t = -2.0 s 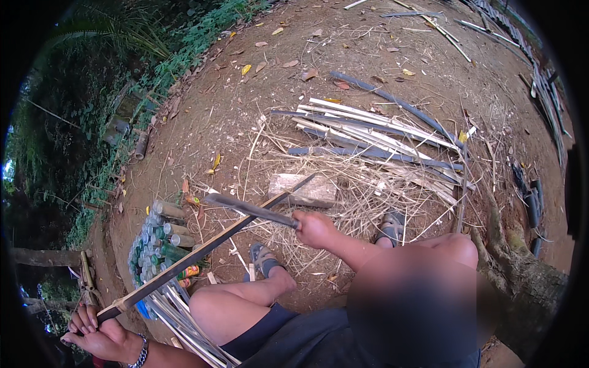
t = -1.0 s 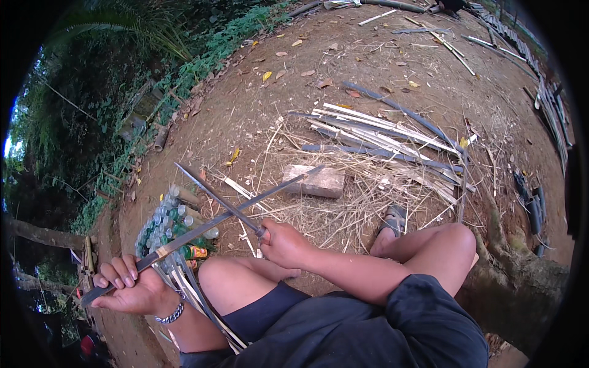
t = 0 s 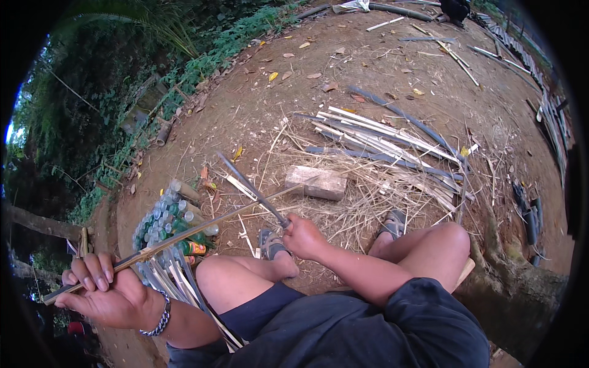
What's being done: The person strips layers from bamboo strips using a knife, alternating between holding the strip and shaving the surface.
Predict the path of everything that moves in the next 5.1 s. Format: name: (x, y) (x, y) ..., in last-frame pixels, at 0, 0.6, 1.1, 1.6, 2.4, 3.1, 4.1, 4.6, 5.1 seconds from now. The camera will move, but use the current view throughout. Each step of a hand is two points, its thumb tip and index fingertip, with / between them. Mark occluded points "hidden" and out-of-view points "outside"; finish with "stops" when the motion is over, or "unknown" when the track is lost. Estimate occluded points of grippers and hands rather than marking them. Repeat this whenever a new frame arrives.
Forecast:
long bamboo strip: (189, 233) (200, 234) (206, 223) (205, 217) (206, 215) (208, 212) (194, 222) (192, 250) (193, 238)
long knife with reddish handle: (260, 197) (253, 202) (246, 209) (279, 201) (301, 193) (291, 189) (252, 195) (221, 229) (270, 207)
left hand: (60, 303)/(74, 279) (65, 319)/(79, 294) (59, 300)/(74, 280) (50, 275)/(68, 262) (51, 277)/(68, 263) (41, 270)/(63, 256) (57, 289)/(72, 270) (74, 325)/(89, 306) (65, 308)/(83, 292)
right hand: (288, 233)/(289, 227) (287, 243)/(288, 234) (283, 241)/(284, 233) (304, 224)/(305, 218) (315, 220)/(317, 218) (311, 218)/(314, 214) (276, 231)/(278, 223) (267, 255)/(268, 245) (296, 235)/(297, 229)

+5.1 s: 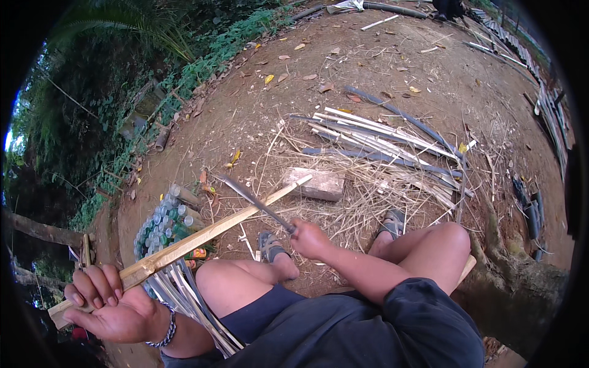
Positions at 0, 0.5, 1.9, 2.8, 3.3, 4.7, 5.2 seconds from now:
long bamboo strip: (189, 243) (202, 226) (186, 221) (189, 259) (194, 228) (202, 202) (195, 200)
long knife with reddish handle: (267, 210) (299, 194) (297, 193) (227, 236) (286, 195) (259, 193) (300, 188)
left hand: (67, 312)/(84, 297) (58, 294)/(75, 287) (54, 287)/(67, 255) (81, 339)/(90, 308) (61, 306)/(76, 280) (44, 221)/(53, 231) (41, 235)/(56, 229)
right hand: (293, 237)/(294, 231) (310, 215)/(310, 212) (304, 220)/(309, 216) (278, 260)/(277, 251) (304, 227)/(307, 220) (292, 213)/(293, 210) (315, 199)/(317, 198)

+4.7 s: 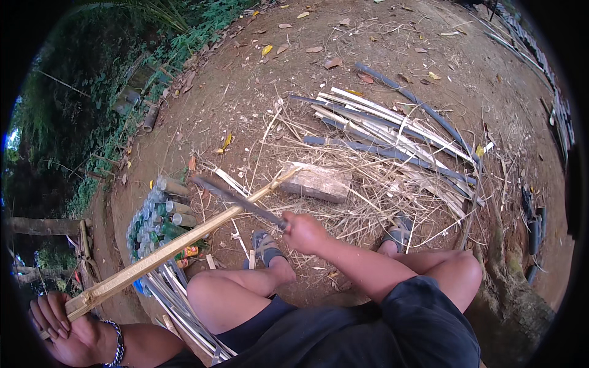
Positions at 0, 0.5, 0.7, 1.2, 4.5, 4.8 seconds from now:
long knife with reddish handle: (249, 206) (298, 191) (300, 198) (308, 197) (317, 196) (270, 198)
right hand: (288, 231)/(289, 225) (315, 206)/(318, 203) (316, 222)/(320, 220) (322, 219)/(324, 215) (324, 219)/(327, 218) (290, 233)/(293, 228)

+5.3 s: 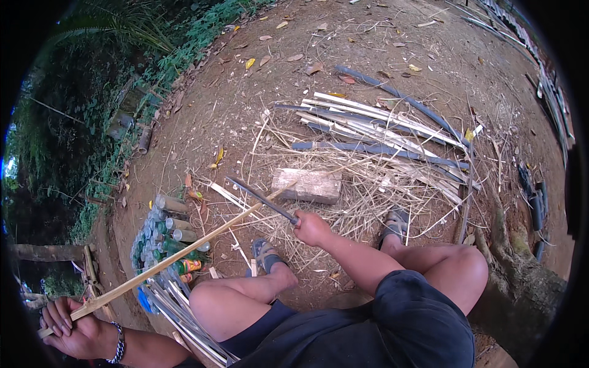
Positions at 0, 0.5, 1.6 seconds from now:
long knife with reddish handle: (271, 204) (300, 195) (319, 187)
right hand: (303, 226)/(306, 220) (320, 214)/(323, 211) (310, 212)/(309, 210)

